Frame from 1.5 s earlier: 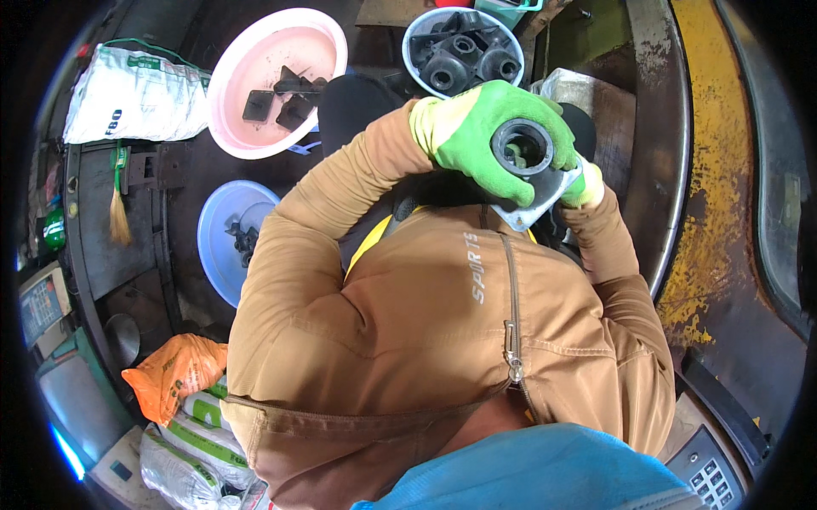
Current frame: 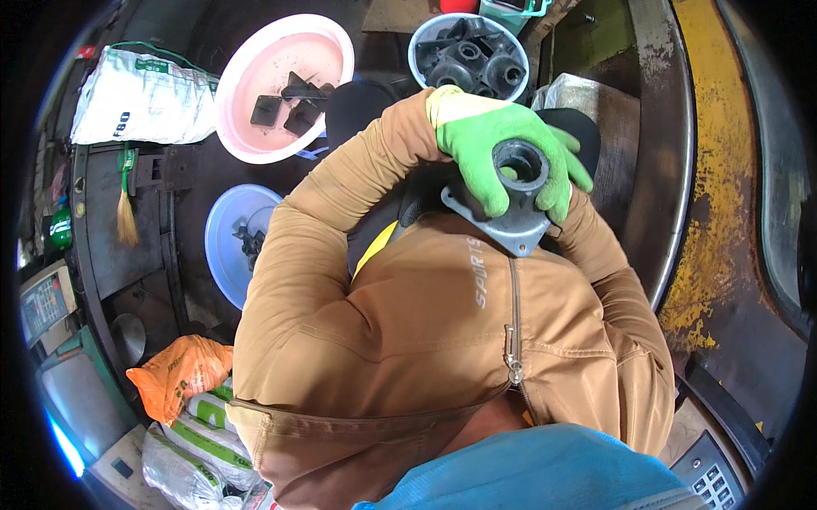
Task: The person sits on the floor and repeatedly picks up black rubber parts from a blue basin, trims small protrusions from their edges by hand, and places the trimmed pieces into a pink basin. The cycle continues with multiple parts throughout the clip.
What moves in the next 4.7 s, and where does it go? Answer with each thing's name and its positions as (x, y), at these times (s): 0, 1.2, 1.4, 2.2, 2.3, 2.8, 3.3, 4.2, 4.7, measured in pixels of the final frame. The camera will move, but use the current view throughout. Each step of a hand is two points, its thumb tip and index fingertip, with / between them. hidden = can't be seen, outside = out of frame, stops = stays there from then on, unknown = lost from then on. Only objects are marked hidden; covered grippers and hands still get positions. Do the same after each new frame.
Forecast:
black horn-shaped part with square flange: (508, 194) (519, 197) (514, 177) (459, 103) (463, 108) (462, 109) (458, 91) (465, 81) (458, 68)
green and black trimming knife: hidden hidden hidden (534, 95) (522, 101) (513, 109) (504, 106) (539, 186) (507, 72)
left hand: (491, 211)/(546, 198) (510, 219)/(553, 190) (506, 204)/(551, 172) (441, 56)/(485, 65) (448, 57)/(489, 70) (447, 71)/(484, 59) (443, 88)/(458, 40) (467, 126)/(454, 77) (394, 44)/(448, 17)
right hand: (501, 176)/(494, 139) (509, 202)/(497, 157) (503, 152)/(484, 131) (538, 97)/(527, 74) (536, 109)/(519, 83) (523, 121)/(507, 92) (504, 118)/(496, 98) (518, 120)/(486, 141) (513, 89)/(493, 64)

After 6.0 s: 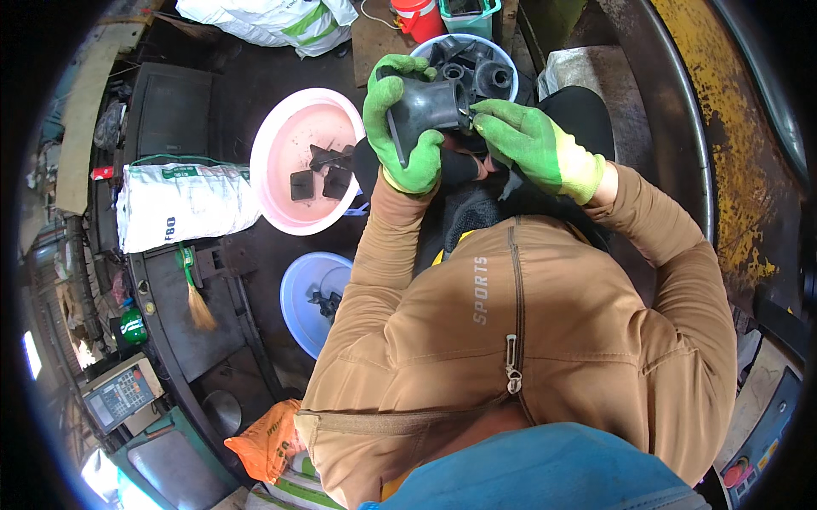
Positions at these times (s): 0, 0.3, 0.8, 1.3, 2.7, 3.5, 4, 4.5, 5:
black horn-shaped part with square flange: (423, 111) (432, 104) (446, 89) (347, 275) hidden hidden hidden hidden hidden
green and black trimming knife: (503, 159) (541, 184) hidden hidden hidden hidden hidden hidden hidden
yellow sliding machine door with window: (756, 134) (756, 134) (756, 104) hidden hidden hidden hidden hidden hidden
black horn-shaped part with thin stem: hidden hidden hidden hidden hidden hidden (305, 161) (333, 138) (320, 138)
left hand: (448, 139)/(397, 79) (442, 122)/(386, 76) (403, 83)/(440, 34) (356, 280)/(352, 278) (338, 268)/(326, 262) outside (314, 160)/(313, 157) (333, 139)/(325, 126) (482, 153)/(489, 162)
right hand: (477, 125)/(464, 121) (517, 98)/(483, 118) unknown

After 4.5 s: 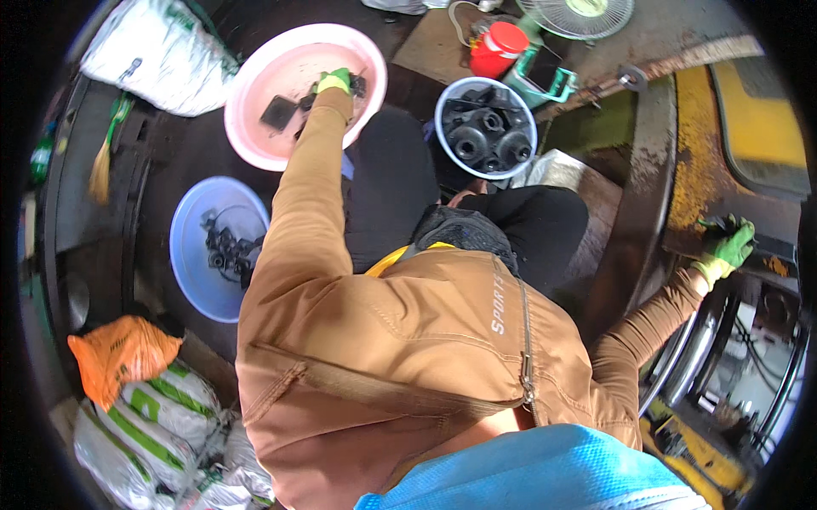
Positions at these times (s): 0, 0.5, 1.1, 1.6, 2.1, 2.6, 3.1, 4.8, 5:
green and black trimming knife: hidden (721, 250) (695, 358) (687, 377) (688, 372) (690, 373) (688, 373) (686, 371) (658, 336)
yellow sliding machine door with window: (743, 159) (750, 220) (750, 294) (703, 297) stops
left hand: (349, 86)/(351, 71) (470, 187)/(467, 197) (436, 193)/(443, 194) (434, 183)/(445, 184) (436, 181)/(448, 181) (434, 180)/(447, 181) (435, 178)/(447, 180) (459, 154)/(458, 158) (462, 121)/(461, 121)
right hand: (750, 226)/(741, 220) (740, 246)/(740, 238) (699, 382)/(692, 371) (699, 397)/(686, 386) (700, 391)/(688, 383) (699, 393)/(692, 380) (700, 391)/(690, 384) (691, 394)/(692, 379) (676, 341)/(679, 315)

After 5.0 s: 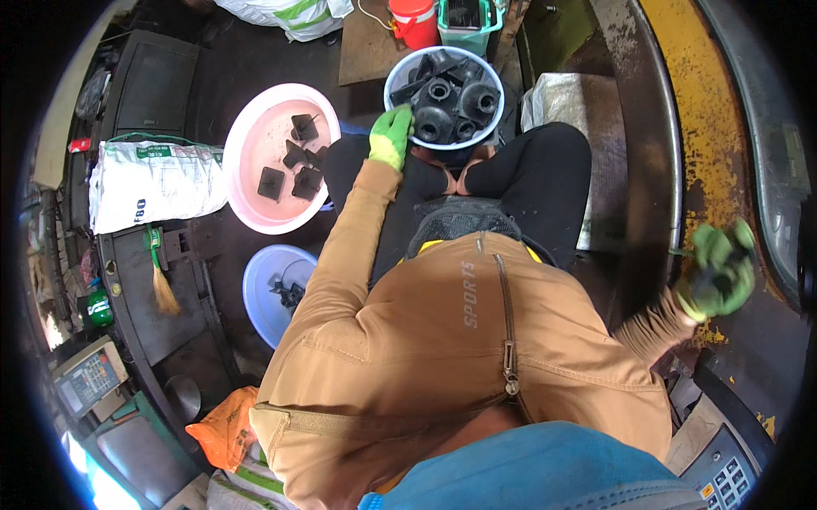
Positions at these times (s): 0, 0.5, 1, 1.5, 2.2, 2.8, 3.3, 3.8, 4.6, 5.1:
green and black trimming knife: (715, 265) (583, 218) (521, 139) hidden hidden hidden hidden hidden hidden hidden
black horn-shaped part with square flange: (438, 92) (439, 90) (463, 94) (494, 145) (512, 168) (490, 205) (510, 163) (499, 194) (500, 146) (498, 168)
left hand: (411, 111)/(414, 109) (443, 98)/(436, 84) (465, 106)/(442, 67) (520, 156)/(491, 105) (526, 185)/(521, 132) (492, 234)/(535, 187) (525, 181)/(518, 130) (512, 215)/(524, 171) (518, 174)/(517, 114) (514, 176)/(512, 129)
right hand: (739, 266)/(734, 228) (589, 196)/(579, 178) (507, 111)/(498, 101) (512, 146)/(491, 120) (485, 187)/(481, 135) (497, 201)/(468, 164) (487, 162)/(478, 125) (485, 230)/(469, 164) (482, 165)/(481, 114) (472, 192)/(473, 134)

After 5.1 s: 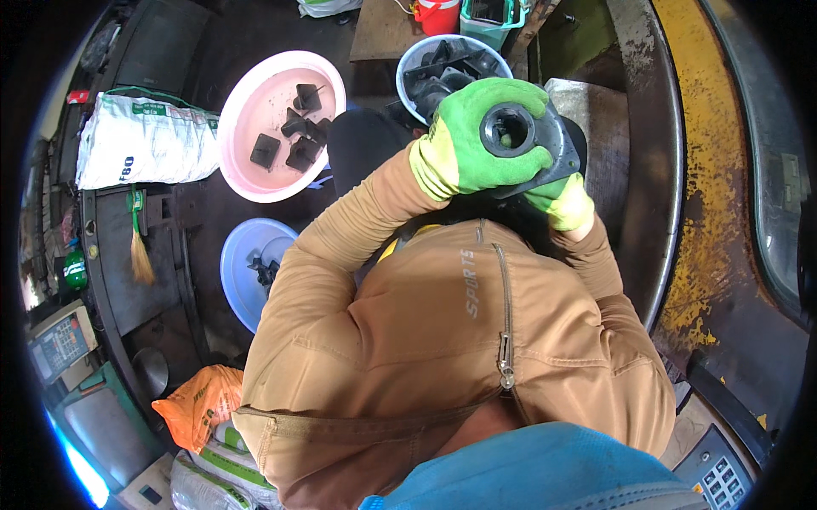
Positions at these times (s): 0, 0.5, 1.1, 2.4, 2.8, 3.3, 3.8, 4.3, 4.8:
green and black trimming knife: hidden hidden hidden (534, 169) (549, 140) (552, 106) (517, 122) (504, 130) (518, 186)
black horn-shaped part with square flange: (523, 143) (522, 204) (536, 128) (407, 54) (501, 108) (473, 124) (468, 133) (460, 115) (455, 107)
left hand: (535, 155)/(540, 109) (516, 230)/(549, 200) (552, 158)/(541, 101) (407, 51)/(454, 32) (494, 96)/(488, 66) (431, 84)/(482, 79) (449, 82)/(491, 90) (431, 94)/(465, 59) (454, 129)/(448, 68)
right hand: (487, 169)/(497, 111) (518, 199)/(489, 169) (504, 129)/(514, 91) (540, 121)/(516, 139) (553, 103)/(528, 88) (527, 104)/(529, 83) (523, 130)/(511, 108) (509, 149)/(502, 122) (500, 140)/(472, 147)

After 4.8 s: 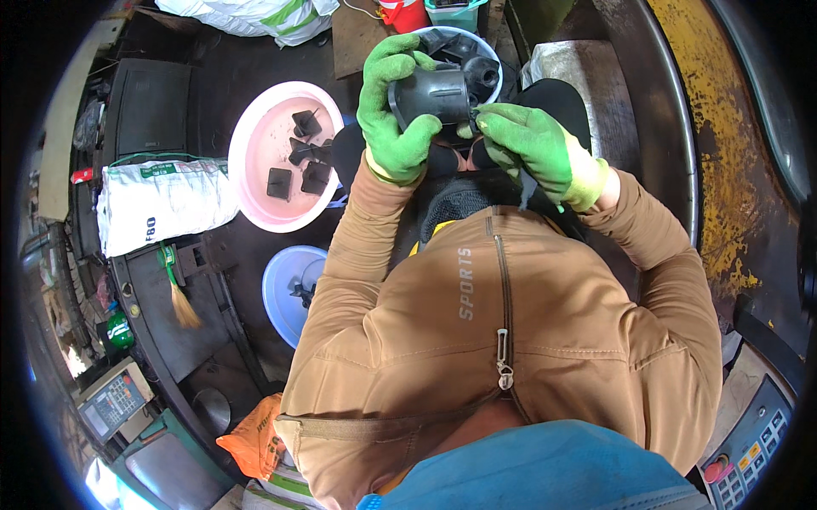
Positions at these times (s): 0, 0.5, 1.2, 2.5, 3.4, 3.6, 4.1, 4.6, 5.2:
green and black trimming knife: (516, 161) (497, 96) (485, 92) (507, 178) (458, 84) (426, 136) (534, 133) (522, 132) (522, 131)
black horn-shaped part with square flange: (429, 99) (441, 108) (437, 111) (413, 111) (416, 73) (412, 93) (336, 113) (300, 150) (301, 164)
left hand: (435, 121)/(409, 63) (456, 138)/(383, 51) (412, 91)/(447, 62) (447, 133)/(375, 54) (375, 75)/(413, 57) (382, 79)/(406, 61) (357, 97)/(339, 88) (319, 128)/(295, 122) (315, 152)/(288, 142)
right hand: (483, 119)/(461, 133) (480, 90)/(448, 80) (498, 100)/(474, 75) (470, 120)/(453, 143) (433, 97)/(425, 67) (435, 142)/(410, 113) (518, 89)/(505, 93) (512, 102)/(501, 109) (516, 104)/(500, 113)

